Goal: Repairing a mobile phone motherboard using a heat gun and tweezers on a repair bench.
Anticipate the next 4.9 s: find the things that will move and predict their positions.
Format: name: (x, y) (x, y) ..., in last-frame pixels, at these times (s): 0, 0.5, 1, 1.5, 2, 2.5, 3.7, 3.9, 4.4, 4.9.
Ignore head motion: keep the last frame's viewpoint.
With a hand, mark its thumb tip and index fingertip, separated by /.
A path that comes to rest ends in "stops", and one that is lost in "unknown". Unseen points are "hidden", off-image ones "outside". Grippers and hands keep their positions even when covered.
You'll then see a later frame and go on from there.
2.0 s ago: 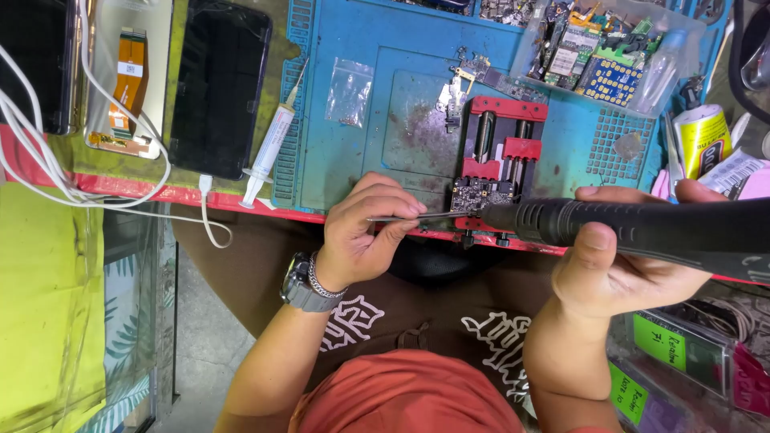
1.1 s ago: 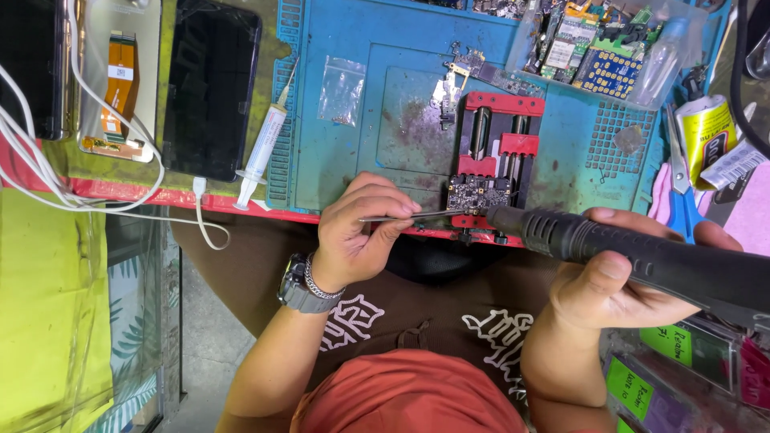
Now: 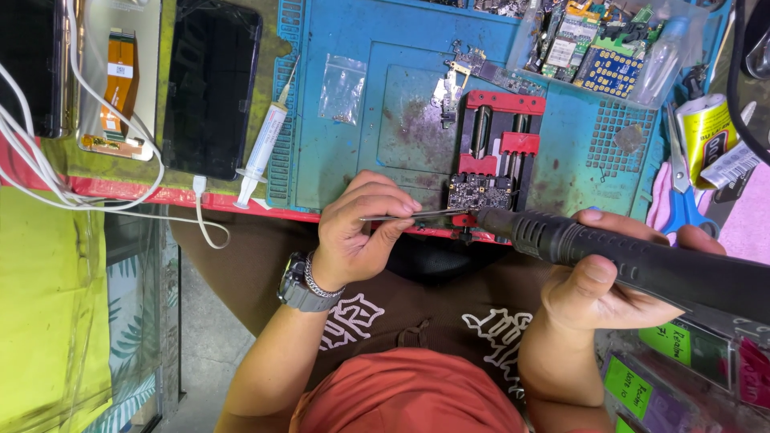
black heat gun: (632, 261) (628, 264) (612, 311) (620, 315) (614, 314) (637, 227) (628, 184) (623, 174) (611, 153) (598, 143)
right hand: (598, 261)/(682, 249) (593, 262)/(681, 245) (589, 296)/(665, 293) (605, 314)/(684, 303) (589, 301)/(664, 303) (624, 226)/(708, 209) (590, 186)/(682, 147) (576, 176)/(675, 134) (540, 162)/(627, 97) (510, 163)/(587, 111)

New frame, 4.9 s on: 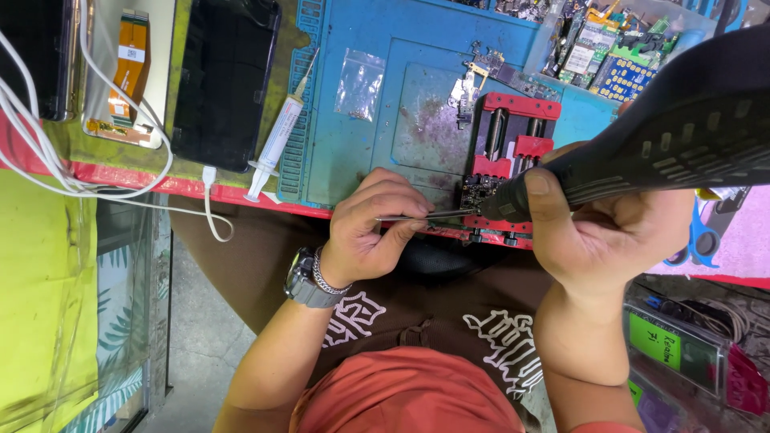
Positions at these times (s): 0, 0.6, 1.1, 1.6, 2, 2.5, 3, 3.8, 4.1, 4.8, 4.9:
black heat gun: (628, 152) (624, 154) (626, 153) (629, 153) (626, 150) (626, 149) (630, 152) (634, 155) (638, 155) (640, 163) (639, 163)
right hand: (537, 167)/(619, 119) (533, 169)/(616, 116) (531, 169)/(613, 121) (534, 169)/(605, 138) (530, 167)/(598, 133) (530, 166)/(589, 141) (538, 165)/(624, 112) (544, 169)/(630, 121) (549, 165)/(643, 111) (556, 169)/(666, 110) (554, 169)/(662, 109)

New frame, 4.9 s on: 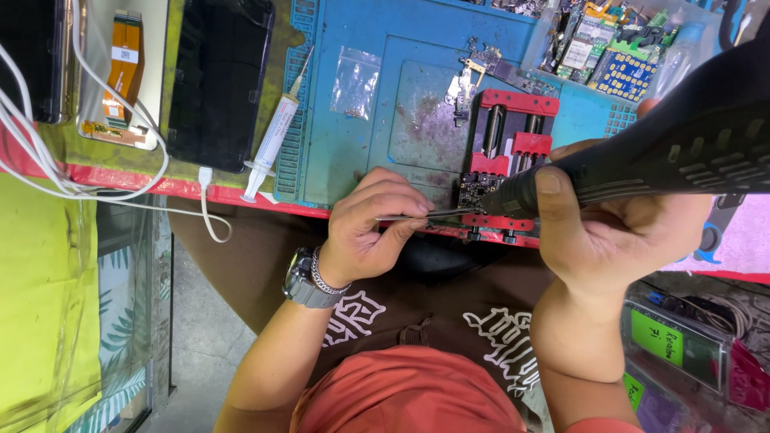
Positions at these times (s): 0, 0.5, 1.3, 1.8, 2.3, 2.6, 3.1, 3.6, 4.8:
black heat gun: (635, 159) (640, 168) (661, 224) (699, 251) (688, 258) (687, 259) (680, 258) (668, 255) (669, 260)
metal tweezers: (427, 214) (427, 214) (420, 212) (361, 189) (345, 137) (355, 143) (361, 147) (358, 144) (354, 143)
left hand: (422, 220)/(424, 214) (424, 219)/(424, 213) (419, 216)/(417, 210) (362, 191)/(357, 189) (331, 146)/(329, 144) (347, 154)/(347, 149) (356, 160)/(358, 156) (351, 156)/(351, 148) (347, 153)/(345, 148)
right hand: (550, 167)/(658, 104) (556, 171)/(673, 115) (652, 221)/(760, 191) outside/(738, 267) (716, 280)/outside (709, 279)/outside (704, 277)/(764, 266) (687, 274)/(757, 264) (691, 282)/(758, 271)

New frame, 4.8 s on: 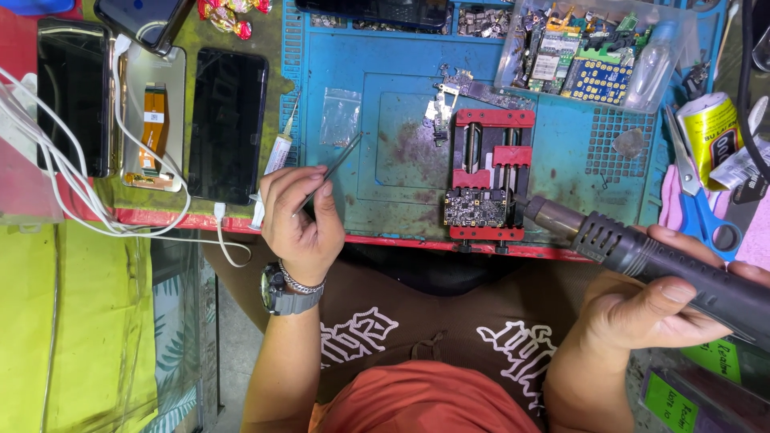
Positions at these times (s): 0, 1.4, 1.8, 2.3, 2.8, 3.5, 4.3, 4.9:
metal tweezers: (328, 173) (364, 198) (341, 180) (334, 175) (331, 173) (303, 164) (297, 177) (307, 160)
left hand: (323, 183)/(320, 178) (363, 206)/(369, 210) (337, 191)/(336, 187) (329, 183)/(325, 179) (328, 183)/(323, 177) (292, 172)/(280, 165) (274, 189)/(273, 181) (302, 170)/(291, 161)
right hand: (680, 284)/(751, 270) (671, 281)/(739, 267) (675, 284)/(742, 274) (674, 283)/(738, 272) (677, 286)/(739, 277) (679, 287)/(742, 277) (715, 311)/(674, 268) (695, 303)/(739, 277)

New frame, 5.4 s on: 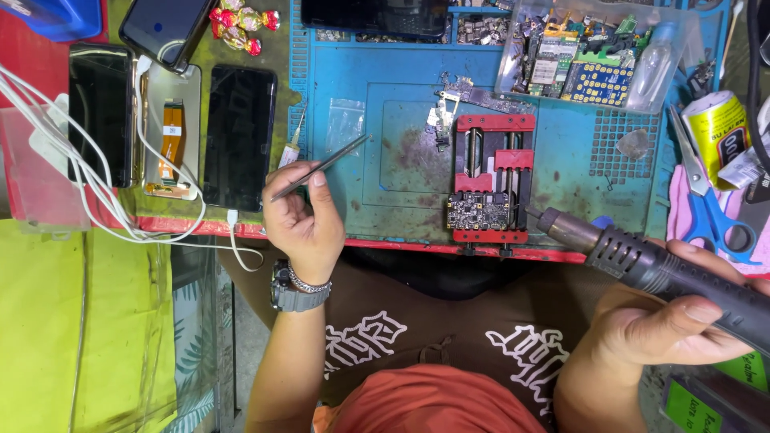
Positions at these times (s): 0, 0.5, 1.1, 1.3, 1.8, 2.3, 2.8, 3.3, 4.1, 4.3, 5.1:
black heat gun: (664, 274) (685, 311) (661, 277) (656, 269) (636, 261) (621, 252) (669, 292) (686, 294) (673, 293) (645, 283) (678, 290)
metal tweezers: (319, 168) (395, 224) (420, 235) (417, 233) (421, 236) (414, 238) (420, 240) (427, 239) (430, 240) (426, 239) (432, 239)
left hand: (313, 178)/(306, 170) (401, 222)/(394, 221) (421, 240)/(418, 232) (417, 238)/(414, 229) (421, 241)/(418, 234) (419, 239)/(415, 239) (418, 244)/(417, 233) (424, 243)/(422, 234) (430, 243)/(426, 235) stops
right hand: (706, 307)/(756, 281) (659, 307)/(741, 298) (625, 275)/(715, 262) (615, 266)/(707, 252) (594, 261)/(693, 246) (590, 249)/(691, 235) (630, 287)/(729, 276) (639, 286)/(726, 270) (640, 288)/(721, 274) (639, 288)/(722, 272) (639, 283)/(719, 264)

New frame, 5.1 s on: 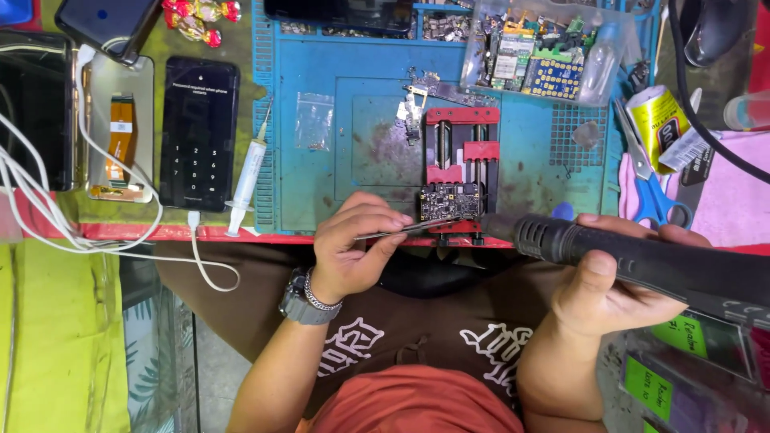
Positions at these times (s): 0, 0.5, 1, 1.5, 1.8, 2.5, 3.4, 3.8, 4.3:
left hand: (405, 233)/(400, 228) (404, 232)/(400, 227) (404, 231)/(401, 223) (407, 228)/(404, 223) (409, 229)/(406, 223) (409, 221)/(404, 215) (410, 225)/(407, 219) (410, 225)/(405, 221) (418, 225)/(413, 217)
right hand: (598, 254)/(664, 233) (594, 251)/(658, 231) (614, 254)/(690, 240) (626, 261)/(698, 244) (629, 267)/(699, 249) (637, 266)/(705, 249) (631, 267)/(702, 251) (633, 266)/(700, 251) (620, 265)/(694, 251)

